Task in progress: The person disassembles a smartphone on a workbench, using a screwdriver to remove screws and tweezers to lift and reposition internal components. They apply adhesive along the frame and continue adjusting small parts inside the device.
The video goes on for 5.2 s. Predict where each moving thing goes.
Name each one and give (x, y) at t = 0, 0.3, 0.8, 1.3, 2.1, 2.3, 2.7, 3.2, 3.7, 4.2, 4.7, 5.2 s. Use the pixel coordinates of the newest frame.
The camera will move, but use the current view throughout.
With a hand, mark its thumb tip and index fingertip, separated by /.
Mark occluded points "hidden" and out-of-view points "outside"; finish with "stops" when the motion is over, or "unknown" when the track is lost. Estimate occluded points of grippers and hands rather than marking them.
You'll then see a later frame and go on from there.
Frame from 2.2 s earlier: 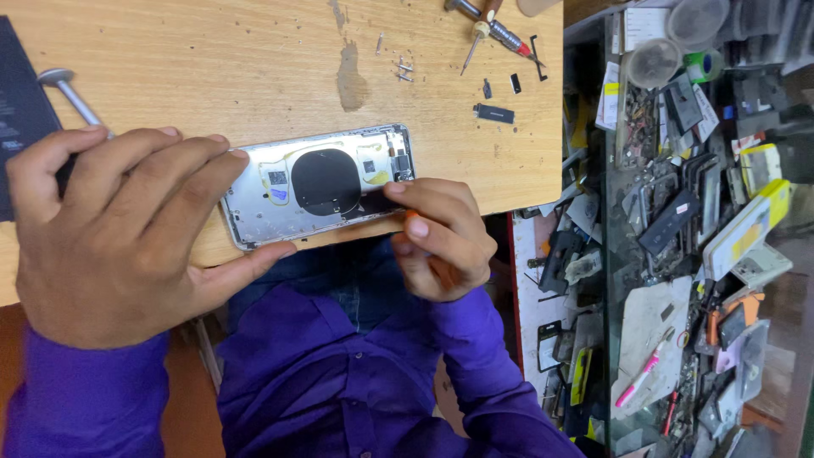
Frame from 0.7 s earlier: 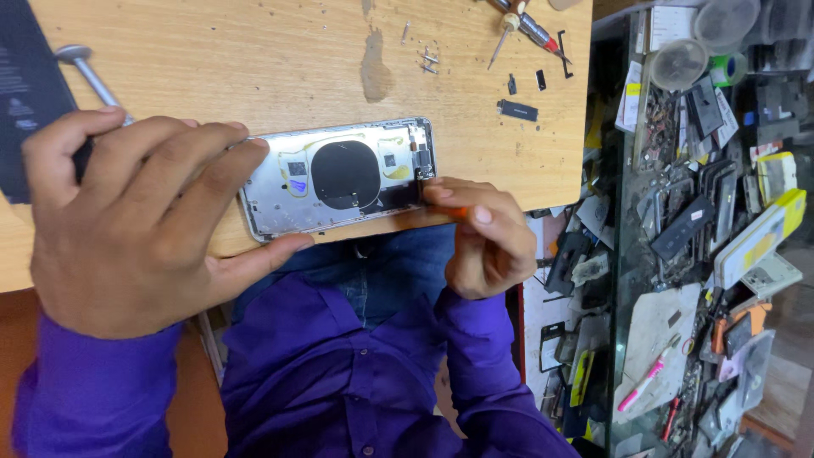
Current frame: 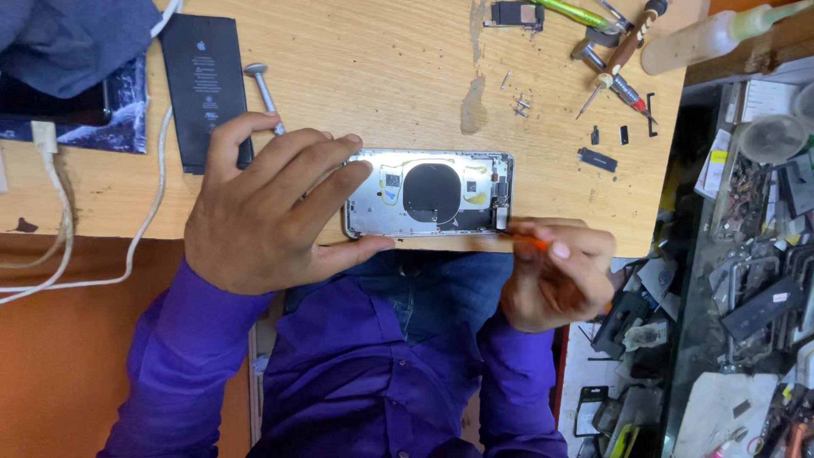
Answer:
silver phone housing: (429, 193) (432, 191) (427, 188) (432, 186) (390, 177) (387, 179) (385, 178) (383, 177) (383, 173) (375, 166) stops
orange screwdriver: (532, 240) (530, 231) (540, 228) (589, 205) (588, 207) (584, 206) (569, 198) (562, 195) (569, 195) (577, 198) stops
left hand: (389, 242)/(363, 165) (379, 236)/(356, 169) (378, 232)/(355, 168) (385, 208)/(374, 169) (515, 225)/(511, 212) (508, 216)/(506, 206) (503, 223)/(511, 210) (506, 223)/(512, 207) (506, 222)/(505, 208) (503, 214)/(496, 206) (512, 213)/(500, 204) (512, 214)/(500, 204)
right hand: (527, 246)/(568, 250) (530, 234)/(557, 227) (525, 231)/(581, 223) (564, 213)/(644, 198) (567, 210)/(643, 193) (561, 211)/(630, 191) (546, 203)/(611, 182) (540, 202)/(604, 177) (545, 203)/(610, 178) (553, 204)/(621, 181) stops

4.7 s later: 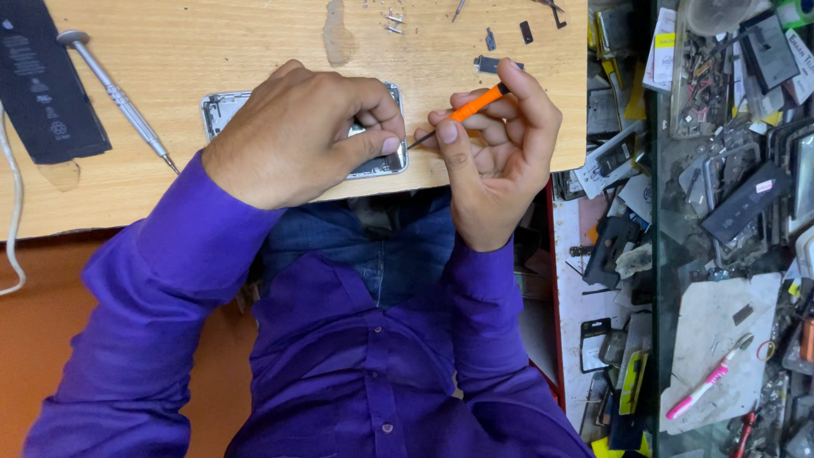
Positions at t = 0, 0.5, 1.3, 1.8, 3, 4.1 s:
silver phone housing: (225, 112) (224, 111) (223, 111) (306, 137) (306, 137) (277, 114)
orange screwdriver: (468, 109) (466, 108) (465, 109) (464, 109) (456, 107) (443, 101)
small metal cover plate: (394, 160) (393, 157) (391, 157) (358, 129) outside outside
left hand: (397, 140)/(389, 135) (396, 140)/(388, 135) (392, 138)/(386, 130) (342, 109)/(342, 99) outside (388, 183)/(385, 135)
right hand: (444, 122)/(507, 77) (444, 122)/(507, 77) (442, 120)/(507, 76) (445, 120)/(511, 76) (436, 119)/(503, 73) (420, 118)/(474, 71)

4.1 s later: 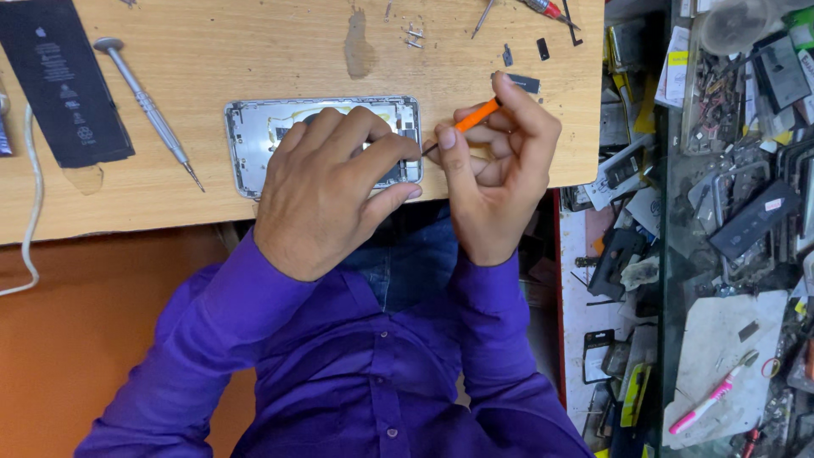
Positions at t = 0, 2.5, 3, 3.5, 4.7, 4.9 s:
orange screwdriver: (469, 121) (483, 109) (481, 117) (489, 116) (505, 117) (509, 118)
dual camera module: (411, 169) hidden outside stops
left hand: (413, 197)/(414, 152) outside outside outside (291, 180)/(251, 94) (277, 166)/(232, 95)
right hand: (446, 135)/(501, 94) (468, 115)/(532, 71) (471, 119)/(542, 73) (475, 120)/(547, 72) (487, 126)/(577, 86) (492, 129)/(576, 94)

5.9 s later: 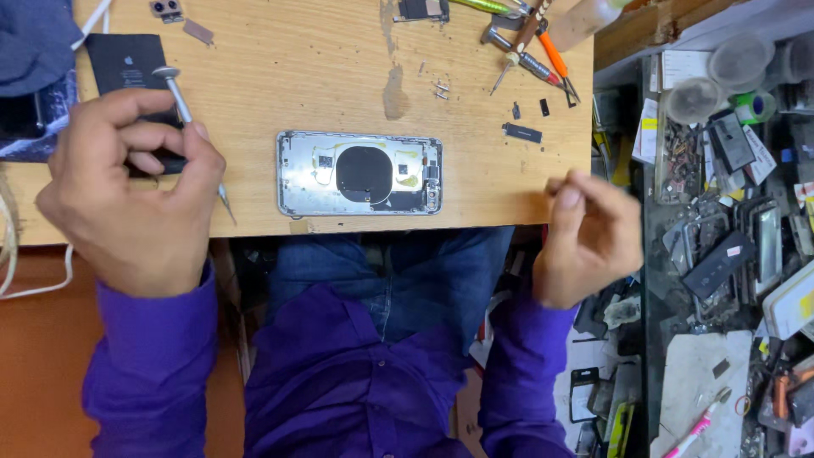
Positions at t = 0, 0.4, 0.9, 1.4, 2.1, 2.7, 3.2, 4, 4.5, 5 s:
silver screwdriver: (195, 137) (420, 256) (478, 160) (484, 162) (471, 176) (468, 179) (464, 169) (502, 134) (495, 146) (493, 148)
left hand: (193, 154)/(174, 122) (412, 285)/(400, 245) (332, 214)/(305, 139) (348, 220)/(317, 137) (345, 227)/(314, 151) (343, 229)/(311, 157) (345, 220)/(315, 158) (383, 201)/(367, 173) (278, 128)/(273, 118) (198, 102)/(207, 98)
right hand: (560, 185)/(567, 177) (403, 316)/(447, 228) (454, 178)/(550, 143) (455, 181)/(540, 147) (450, 189)/(522, 163) (472, 187)/(524, 171) (459, 179)/(508, 157) (490, 140)/(571, 103) (481, 148)/(571, 122) (472, 151)/(560, 124)

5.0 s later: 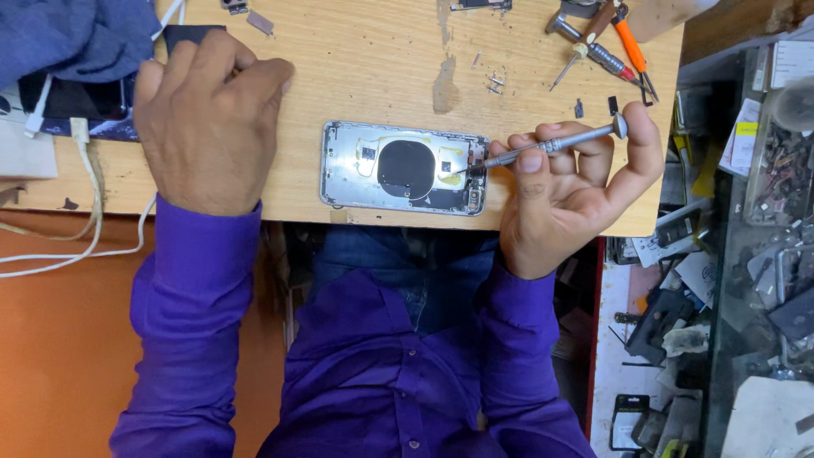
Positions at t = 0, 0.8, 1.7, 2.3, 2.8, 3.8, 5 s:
silver phone housing: (404, 168) (404, 168) (404, 168) (404, 168) (404, 168) (422, 165) (436, 143)
silver screwdriver: (553, 145) (551, 144) (596, 164) (598, 169) (597, 171) (567, 164) (509, 181)
left hand: (270, 85)/(277, 82) (228, 79)/(237, 65) (480, 192)/(479, 174) (481, 179)/(469, 174) (478, 193)/(476, 172) (416, 244)/(380, 94) (438, 249)/(434, 79)
right hand: (530, 146)/(633, 124) (526, 146)/(632, 123) (595, 157)/(695, 149) (592, 163)/(699, 156) (598, 166)/(698, 160) (546, 165)/(660, 155) (493, 187)/(557, 164)

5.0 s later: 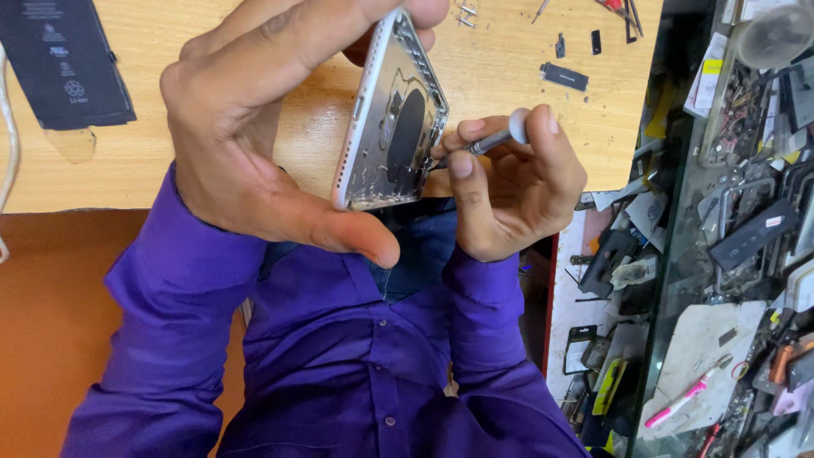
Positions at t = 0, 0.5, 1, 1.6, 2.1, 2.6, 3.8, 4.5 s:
silver phone housing: (394, 117) (384, 117) (369, 130) (367, 130) (365, 127) (365, 136) (352, 144) (338, 141)
silver screwdriver: (483, 144) (467, 153) (435, 177) (460, 179) (465, 178) (476, 170) (546, 80) (509, 100)
left hand: (404, 258)/(384, 4) (400, 259)/(380, 9) (391, 272)/(379, 11) (394, 273)/(379, 7) (391, 263)/(371, 15) (386, 246)/(355, 19) (294, 215)/(258, 78) (401, 152)/(382, 139)
right hand: (462, 151)/(544, 124) (449, 162)/(519, 139) (426, 180)/(466, 164) (442, 186)/(504, 174) (457, 183)/(515, 167) (462, 175)/(528, 159) (524, 99)/(651, 49) (485, 109)/(629, 69)

